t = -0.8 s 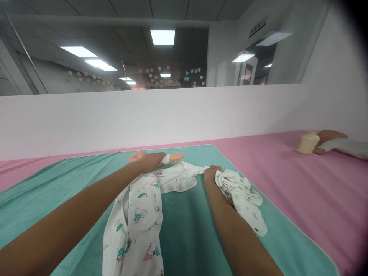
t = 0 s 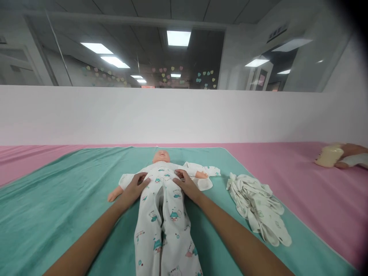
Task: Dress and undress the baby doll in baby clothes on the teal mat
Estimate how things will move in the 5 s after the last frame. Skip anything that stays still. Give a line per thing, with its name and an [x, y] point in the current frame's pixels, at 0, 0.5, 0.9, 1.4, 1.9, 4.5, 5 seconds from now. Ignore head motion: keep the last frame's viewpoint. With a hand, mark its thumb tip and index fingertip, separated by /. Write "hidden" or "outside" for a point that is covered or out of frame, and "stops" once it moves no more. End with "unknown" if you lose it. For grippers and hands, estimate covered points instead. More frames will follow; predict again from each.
white baby pants with teal print: [163, 219] [159, 238] [161, 256] [161, 258] outside outside outside
left hand: [149, 178]/[147, 174] [151, 190]/[141, 196] [142, 228]/[144, 204] [140, 222]/[145, 230] outside/[148, 254] unknown
right hand: [173, 179]/[176, 171] [174, 184]/[184, 188] [178, 217]/[184, 207] [179, 222]/[194, 219] outside/[184, 251] unknown

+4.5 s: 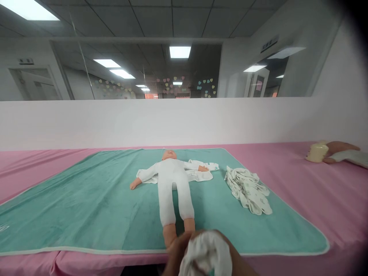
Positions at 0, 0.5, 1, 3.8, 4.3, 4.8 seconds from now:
baby doll in white bodysuit: [172, 172] [172, 172] [172, 172] [154, 161] [101, 166] [96, 173]
white baby pants with teal print: [206, 255] [205, 233] [210, 234] [125, 215] stops
right hand: [200, 247]/[188, 240] [232, 211]/[233, 197] [213, 254]/[207, 228] [164, 158]/[159, 160] [105, 161]/[106, 161] [110, 168]/[114, 169]

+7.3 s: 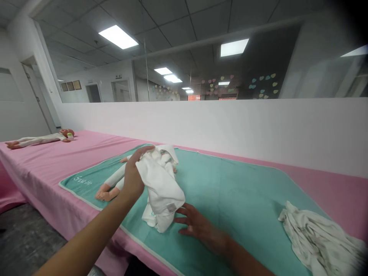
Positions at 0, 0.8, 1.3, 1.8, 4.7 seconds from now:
white baby shirt with teal print: [161, 184] [155, 206] [155, 206] [155, 206] hidden
cream baby pants with small print: [322, 242] [322, 242] [322, 242] [322, 242] [336, 250]
left hand: [148, 159]/[152, 149] [118, 169]/[118, 165] unknown
right hand: [191, 229]/[181, 203] [195, 197]/[188, 193] [161, 178]/[162, 175] [234, 211]/[228, 202] [306, 258]/[309, 246]

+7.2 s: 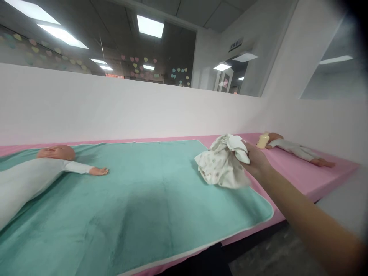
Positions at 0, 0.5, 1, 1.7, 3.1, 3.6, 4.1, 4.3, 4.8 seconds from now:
cream baby shirt with small print: hidden [221, 188] [221, 188] [221, 188] hidden [130, 194] [142, 186] [146, 182] [142, 182]
cream baby pants with small print: [223, 161] [228, 124] [189, 144] [220, 166] [218, 180] stops
right hand: [240, 142]/[239, 143] [244, 110]/[239, 112] [217, 125]/[216, 130] [230, 171]/[229, 166] [160, 165]/[163, 167] [143, 190]/[148, 195] [175, 163]/[174, 165] [168, 166]/[168, 167] [157, 183]/[155, 186]

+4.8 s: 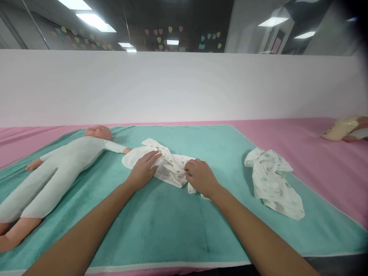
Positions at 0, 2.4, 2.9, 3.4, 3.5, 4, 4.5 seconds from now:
cream baby shirt with small print: [170, 166] outside [170, 210] [186, 230] [182, 210] [177, 167] [180, 161]

